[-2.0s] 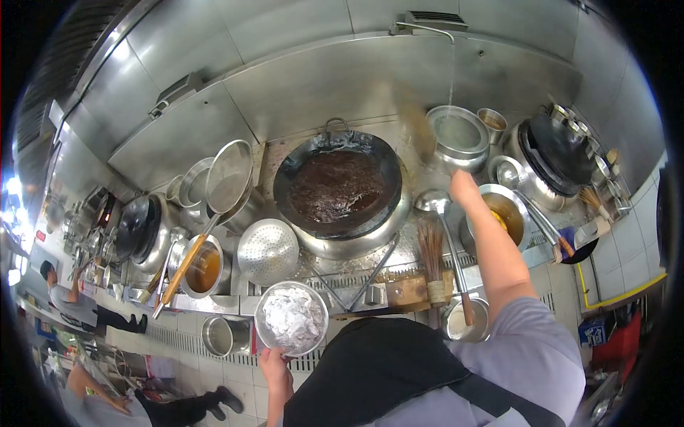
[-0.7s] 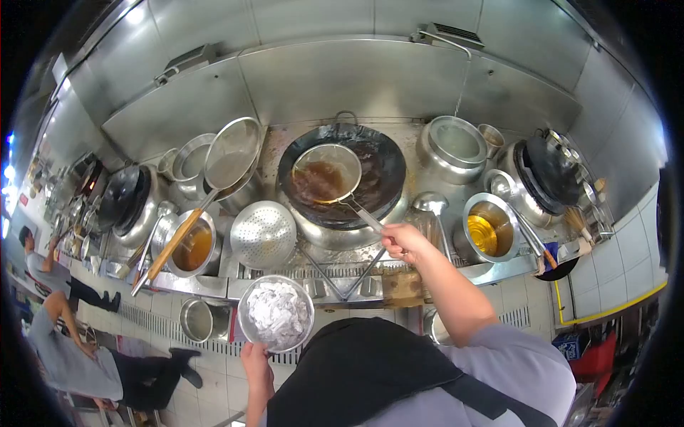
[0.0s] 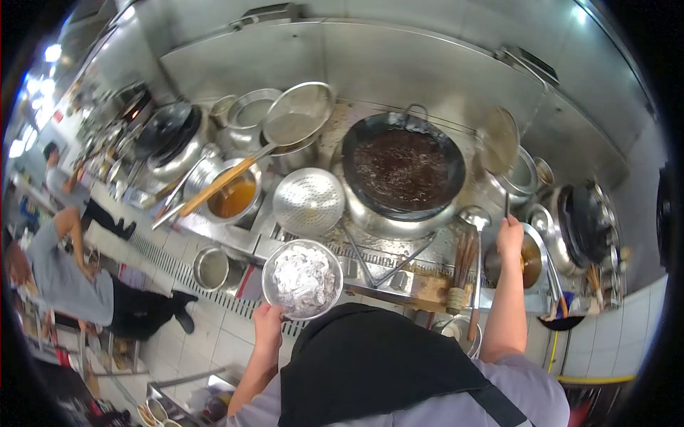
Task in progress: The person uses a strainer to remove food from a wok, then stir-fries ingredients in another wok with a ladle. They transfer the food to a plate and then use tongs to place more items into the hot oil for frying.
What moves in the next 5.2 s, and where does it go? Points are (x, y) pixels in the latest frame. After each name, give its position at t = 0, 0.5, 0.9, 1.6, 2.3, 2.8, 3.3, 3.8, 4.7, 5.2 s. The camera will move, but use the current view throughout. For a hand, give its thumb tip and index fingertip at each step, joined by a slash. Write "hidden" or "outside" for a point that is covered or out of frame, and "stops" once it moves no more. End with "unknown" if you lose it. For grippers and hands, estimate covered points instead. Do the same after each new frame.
fine mesh skimmer with metal handle: (499, 143) (385, 83) (285, 115) stops
steel bowl of floured strips: (302, 280) (289, 284) (285, 295) (264, 278) (361, 279) (381, 272) stops
long metal tongs: (379, 268) (379, 268) (380, 266) (381, 262) (449, 286) (436, 270) (359, 217) (440, 232) (445, 212) (503, 235)
left hand: (281, 306)/(284, 300) (271, 312)/(274, 305) (267, 322)/(270, 316) (242, 301)/(244, 297) (332, 290)/(338, 288) (355, 281)/(349, 284) (350, 266)/(344, 257) (218, 212)/(207, 217) (241, 231)/(226, 216) (328, 286)/(326, 279)
right hand: (503, 219)/(502, 218) (426, 173)/(420, 174) (289, 168)/(289, 173) (386, 270)/(377, 278) (455, 319)/(444, 311) (432, 326)/(422, 309) (375, 266)/(361, 262) (464, 263)/(429, 274) (456, 266)/(454, 269) (497, 277)/(509, 273)

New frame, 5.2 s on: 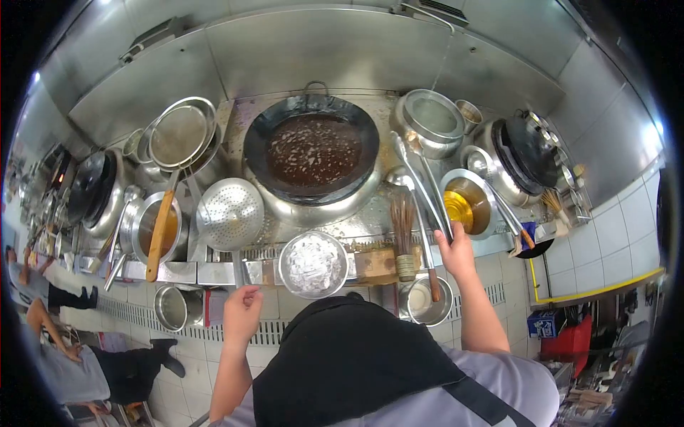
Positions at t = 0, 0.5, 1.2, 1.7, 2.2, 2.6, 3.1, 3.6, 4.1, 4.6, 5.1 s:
long metal tongs: (427, 187) (409, 219) (378, 268) (378, 272) (369, 216) (369, 252) (372, 252) (372, 250) (377, 246) (376, 247) (385, 275)
bamboo wok brush: (404, 240) (404, 240) (404, 240) (404, 240) (404, 240) (408, 245) (410, 219) (400, 224) (399, 234) (396, 242) (430, 247)
left hand: (259, 295)/(257, 289) (276, 296)/(273, 298) (296, 306)/(295, 307) (317, 308)/(317, 309) (380, 274)/(373, 259) (357, 307)/(351, 301) (362, 309)/(358, 308) (362, 306)/(358, 306) (366, 302)/(362, 300) (364, 304)/(358, 295) (377, 288)/(375, 300)
right hand: (437, 232)/(450, 224) (422, 258)/(430, 242) (387, 302)/(402, 282) (394, 313)/(406, 284) (390, 295)/(389, 262) (410, 262)/(420, 243) (422, 238)/(419, 224) (410, 237)/(408, 228) (413, 235)/(413, 234) (410, 238)/(411, 233) (444, 248)/(435, 243)

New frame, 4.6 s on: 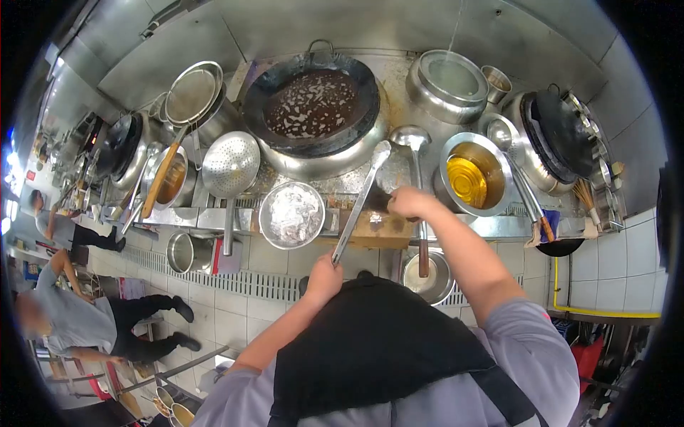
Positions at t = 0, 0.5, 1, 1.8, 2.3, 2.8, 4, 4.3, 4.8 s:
steel bowl of floured strips: (292, 215) (292, 215) (292, 215) (292, 215) (292, 215) (292, 215) (292, 215) (289, 216) (243, 194)
long metal tongs: (359, 203) (362, 234) (332, 201) (347, 208) (342, 210) (320, 205) (395, 163) (334, 163) (263, 196)
bamboo wok brush: (382, 201) (416, 210) (438, 198) (373, 204) (390, 165) (397, 194) (393, 202) stops
left hand: (336, 262)/(334, 252) (348, 246)/(348, 260) (332, 253)/(316, 251) (326, 263)/(317, 262) (325, 265)/(315, 258) (321, 265)/(311, 249) (261, 228)/(261, 231) (266, 227)/(271, 223) (228, 212)/(232, 210)
right hand: (395, 198)/(401, 193) (430, 213)/(425, 207) (447, 209)/(447, 201) (389, 199)/(392, 196) (398, 187)/(403, 169) (382, 242)/(393, 209) (403, 211)/(415, 209) (372, 208)/(390, 181) (302, 210)/(307, 193)

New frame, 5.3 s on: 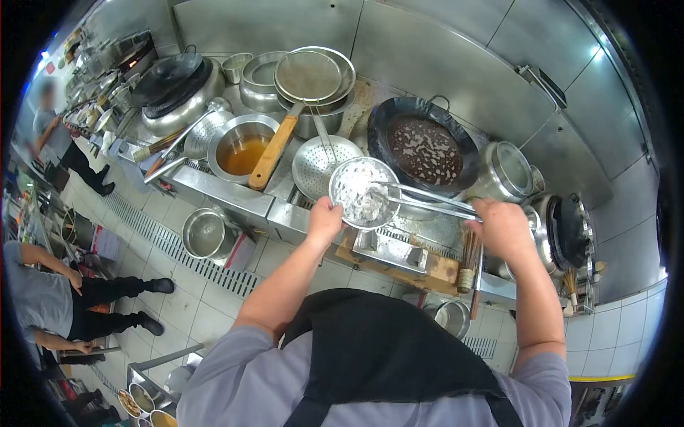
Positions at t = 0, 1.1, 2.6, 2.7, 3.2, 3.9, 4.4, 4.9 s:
steel bowl of floured strips: (364, 192) (368, 199) (371, 167) (369, 166) (369, 164) (373, 160) (391, 158) (381, 155)
long metal tongs: (425, 200) (456, 130) (474, 130) (468, 130) (464, 145) (483, 145) (464, 146) (529, 107)
left hand: (339, 206)/(341, 207) (343, 213)/(345, 211) (344, 180)/(344, 178) (341, 180)/(342, 179) (344, 175)/(344, 173) (348, 171)/(348, 170) (364, 168)/(363, 167) (357, 165)/(358, 165)
right hand: (475, 224)/(487, 214) (483, 153)/(492, 154) (499, 159)/(507, 156) (505, 161)/(511, 153) (514, 172)/(523, 166) (506, 169)/(516, 170) (501, 172)/(510, 166) (564, 144)/(570, 140)

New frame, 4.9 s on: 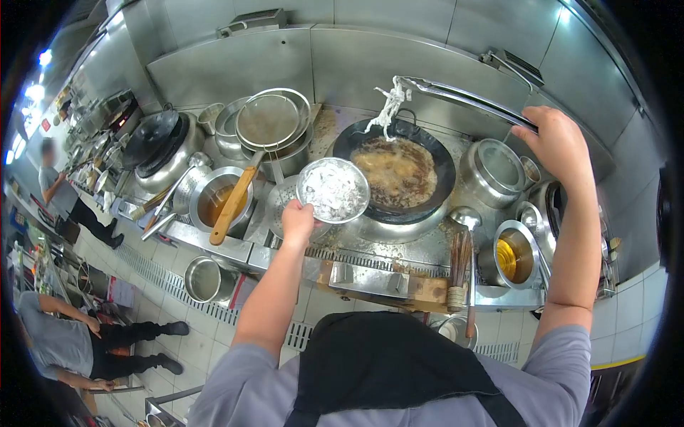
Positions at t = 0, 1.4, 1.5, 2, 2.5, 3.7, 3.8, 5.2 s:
steel bowl of floured strips: (332, 190) (330, 188) (329, 187) (329, 173) (332, 165) (357, 162) (356, 164) (337, 184)
long metal tongs: (466, 99) (439, 114) (445, 114) (463, 131) (397, 166) (400, 149) (407, 142) (457, 112)
left hand: (310, 205)/(312, 204) (307, 200)/(309, 200) (307, 199)/(308, 199) (307, 189)/(310, 187) (310, 179)/(311, 179) (330, 173)/(331, 177) (332, 174)/(333, 178) (315, 199)/(315, 199)
right hand: (520, 130)/(529, 122) (500, 138)/(511, 126) (509, 141)/(520, 126) (508, 163)/(521, 158) (444, 190)/(458, 174) (448, 162)/(461, 149) (451, 157)/(463, 146) (492, 130)/(500, 125)

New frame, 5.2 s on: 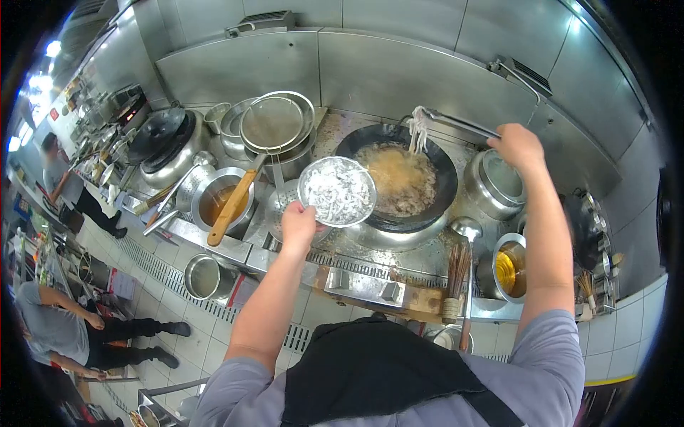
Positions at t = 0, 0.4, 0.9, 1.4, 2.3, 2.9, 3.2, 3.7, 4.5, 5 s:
steel bowl of floured strips: (337, 191) (365, 157) (372, 176) (358, 181) (353, 183) (368, 180) (351, 183) (341, 174) (342, 184) (330, 187)
long metal tongs: (461, 124) (471, 107) (449, 165) (456, 145) (479, 134) (424, 173) (464, 142) (462, 163) (460, 91) (412, 115)
left hand: (313, 205)/(314, 205) (342, 172)/(342, 172) (347, 188)/(347, 188) (335, 192)/(335, 196) (331, 195)/(332, 197) (341, 191)/(338, 196) (329, 193)/(328, 197) (318, 188)/(318, 190) (320, 197)/(320, 199) (307, 203)/(307, 204)
right hand: (495, 143)/(504, 138) (518, 137)/(526, 130) (500, 185)/(508, 170) (490, 161)/(500, 157) (516, 157)/(524, 151) (470, 191)/(477, 178) (511, 166)/(520, 154) (494, 187)/(506, 179) (509, 116)/(520, 110) (446, 134)/(458, 128)

